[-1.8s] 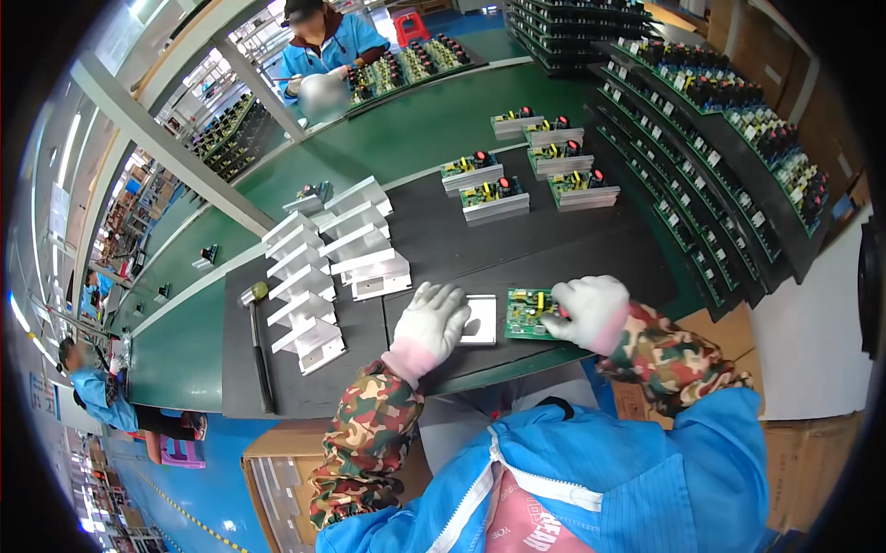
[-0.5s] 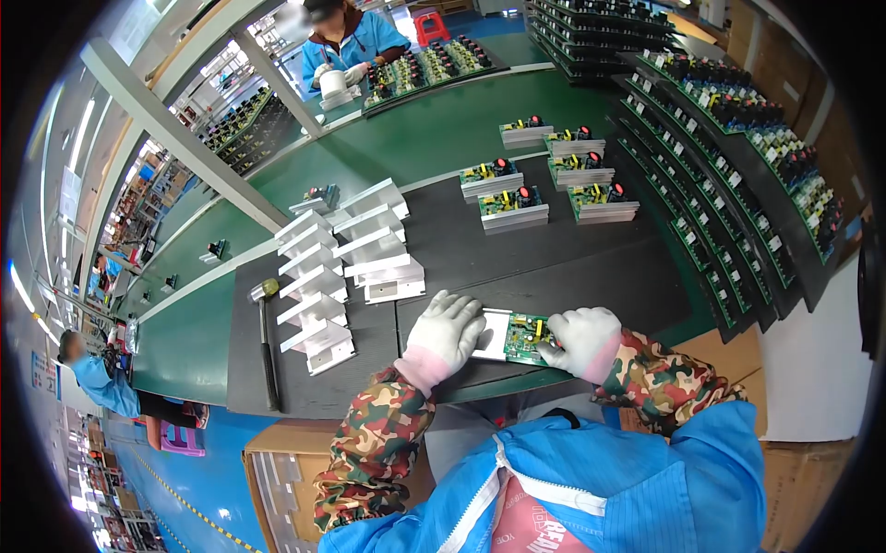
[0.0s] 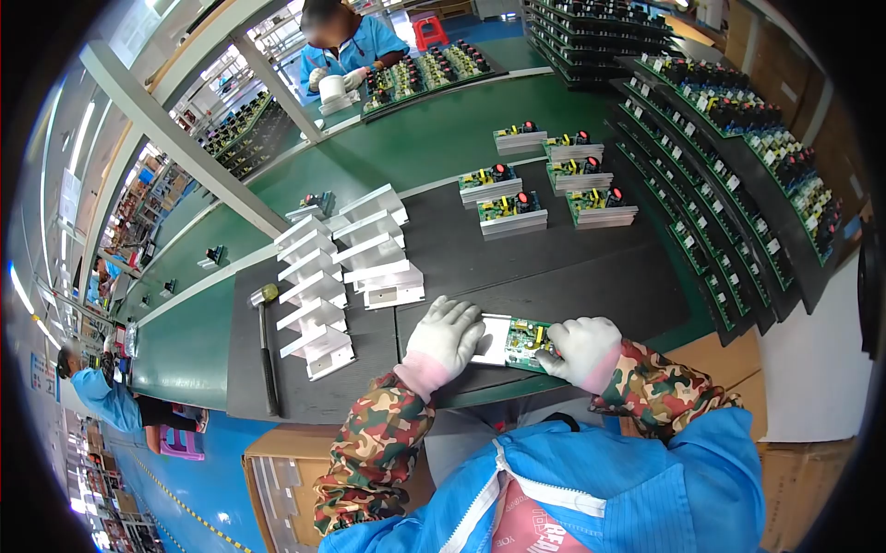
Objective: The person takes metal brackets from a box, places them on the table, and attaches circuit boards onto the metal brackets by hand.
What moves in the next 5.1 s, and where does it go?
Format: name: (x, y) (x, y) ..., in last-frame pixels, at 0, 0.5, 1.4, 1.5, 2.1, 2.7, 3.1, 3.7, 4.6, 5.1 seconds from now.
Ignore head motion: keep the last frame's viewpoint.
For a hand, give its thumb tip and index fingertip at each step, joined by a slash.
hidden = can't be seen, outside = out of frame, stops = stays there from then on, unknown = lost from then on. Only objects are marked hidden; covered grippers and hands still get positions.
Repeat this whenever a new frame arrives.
green circuit board: (533, 346) (533, 345) (544, 344) (543, 344) (541, 344) (523, 341) (522, 338) (502, 335) (505, 332) (519, 334)
metal bracket: (482, 339) (482, 338) (483, 338) (482, 339) (482, 341) (482, 343) (469, 342) (504, 352) (507, 350) (519, 351)
right hand: (542, 356)/(558, 342) (543, 357)/(559, 341) (556, 372)/(551, 322) (555, 373)/(548, 323) (554, 372)/(545, 322) (535, 370)/(523, 317) (537, 360)/(528, 315) (560, 301)/(537, 265) (527, 367)/(534, 346) (536, 358)/(523, 320)

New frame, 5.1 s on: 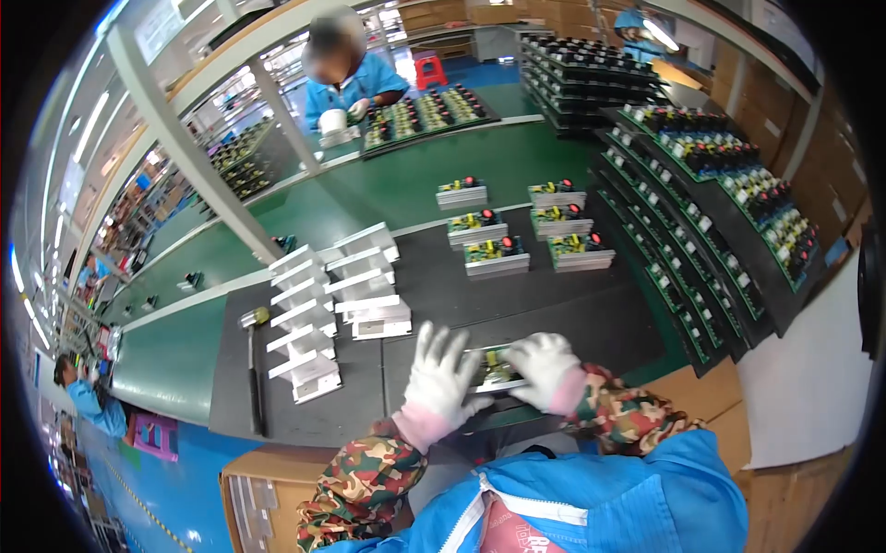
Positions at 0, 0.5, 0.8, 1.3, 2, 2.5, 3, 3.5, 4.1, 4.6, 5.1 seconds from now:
green circuit board: (498, 368) (578, 280) stops
metal bracket: (498, 383) (579, 294) (587, 295) stops
metal bracket: (381, 322) (385, 321) (434, 362) (466, 358) (469, 365) (468, 365) (470, 366) (466, 368) (453, 368) (470, 381) (471, 384)
green circuit board: hidden hidden hidden (700, 147) (526, 370) (524, 369) (524, 371) (496, 368) (495, 369) (512, 376) (499, 371)
left hand: (479, 391)/(476, 351) (369, 323)/(362, 295) (419, 341)/(423, 329) (465, 355)/(458, 336) (466, 355)/(460, 336) (467, 358)/(459, 338) (461, 366)/(464, 354) (467, 358)/(464, 343) (447, 354)/(446, 342) (469, 359)/(468, 340) unknown
right hand: (514, 390)/(503, 355) (596, 305)/(592, 260) (681, 167)/(691, 129) (685, 137)/(704, 142) (535, 373)/(545, 359) (533, 375)/(542, 360) (525, 381)/(541, 362) (503, 378)/(516, 363) (506, 389)/(507, 345) (517, 352)/(528, 311) (518, 328)/(513, 302)

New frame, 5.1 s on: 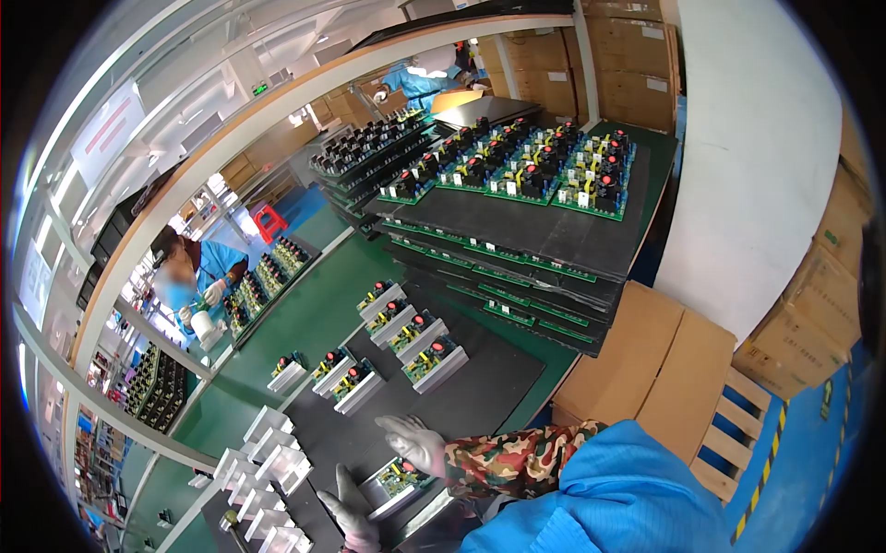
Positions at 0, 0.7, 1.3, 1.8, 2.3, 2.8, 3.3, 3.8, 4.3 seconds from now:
metal bracket: (386, 498) (376, 504) (375, 502) (376, 504) (372, 513) (380, 513) (355, 482) (365, 433) (365, 428)
green circuit board: (399, 477) (368, 493) (366, 491) (367, 492) (361, 503) (370, 502) (345, 470) (356, 421) (357, 416)
right hand: (387, 439)/(378, 418) (380, 450)/(361, 439) (381, 442)/(369, 425) (383, 446)/(364, 435) (406, 497)/(405, 481) (398, 497)/(377, 473) (386, 463)/(358, 443) (386, 421)/(365, 400) (383, 431)/(363, 408)

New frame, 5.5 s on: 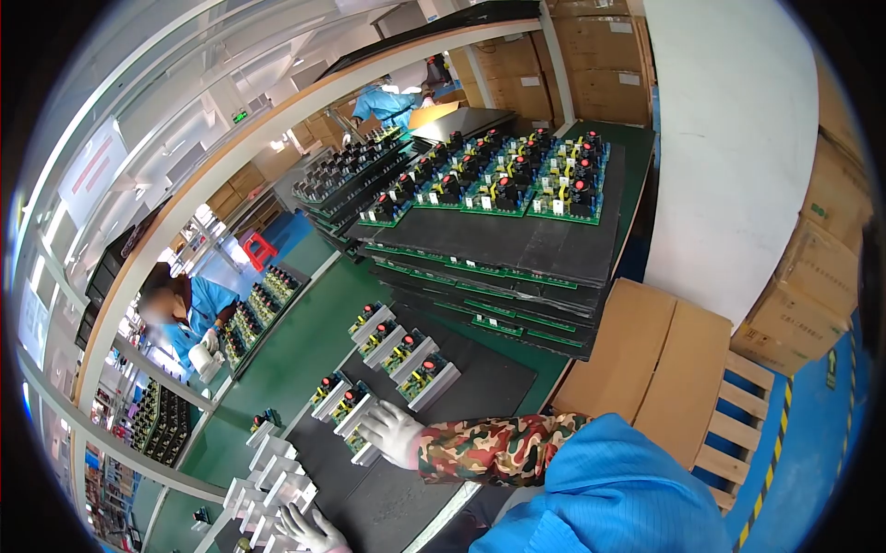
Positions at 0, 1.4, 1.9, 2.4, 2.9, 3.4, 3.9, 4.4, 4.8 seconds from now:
green circuit board: (424, 377) (424, 377) (424, 377) (424, 377) (417, 384) (395, 354) stops
metal bracket: (433, 388) (433, 388) (433, 388) (433, 388) (426, 395) (404, 364) (406, 357) stops
circuit board mounted on metal bracket: (408, 355) (408, 355) (408, 355) (408, 355) (408, 355) (379, 334) (385, 330) stops
circuit board mounted on metal bracket: (382, 341) (382, 341) (382, 341) (382, 341) (382, 341) (344, 336) stops
circuit board mounted on metal bracket: (370, 322) (370, 322) (370, 322) (370, 322) (370, 322) (335, 325) stops
right hand: (382, 453)/(360, 427) (380, 450)/(359, 427) (382, 453)/(359, 427) (389, 449)/(372, 411) (445, 396)/(406, 363) (417, 365)/(384, 339) (385, 419)/(371, 385) (385, 414)/(377, 386) (386, 413)/(378, 386)

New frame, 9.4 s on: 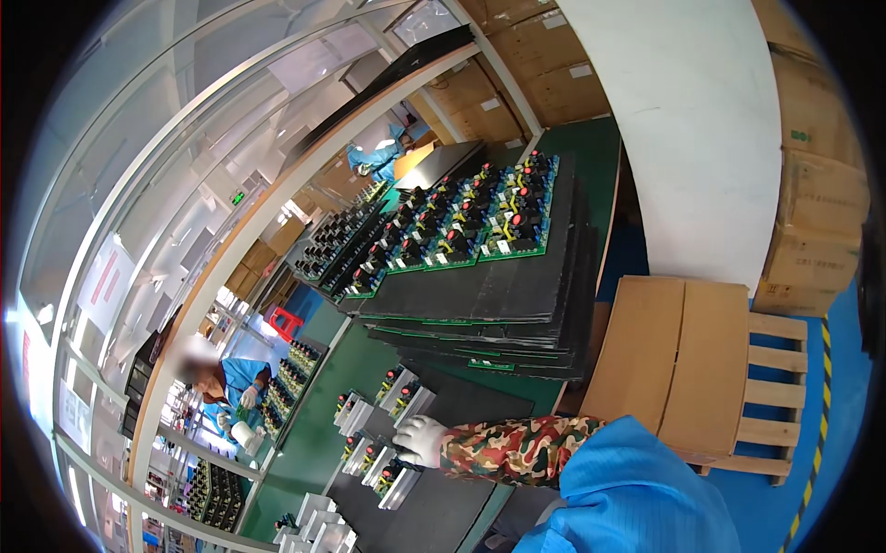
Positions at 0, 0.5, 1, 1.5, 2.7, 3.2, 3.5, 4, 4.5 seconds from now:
right hand: (401, 458)/(394, 438) (402, 457)/(395, 438) (406, 457)/(398, 437) (408, 449)/(397, 435) (413, 443)/(402, 431) (403, 457)/(394, 441) (406, 455)/(397, 440) (403, 456)/(392, 440) (329, 436)/(314, 423)

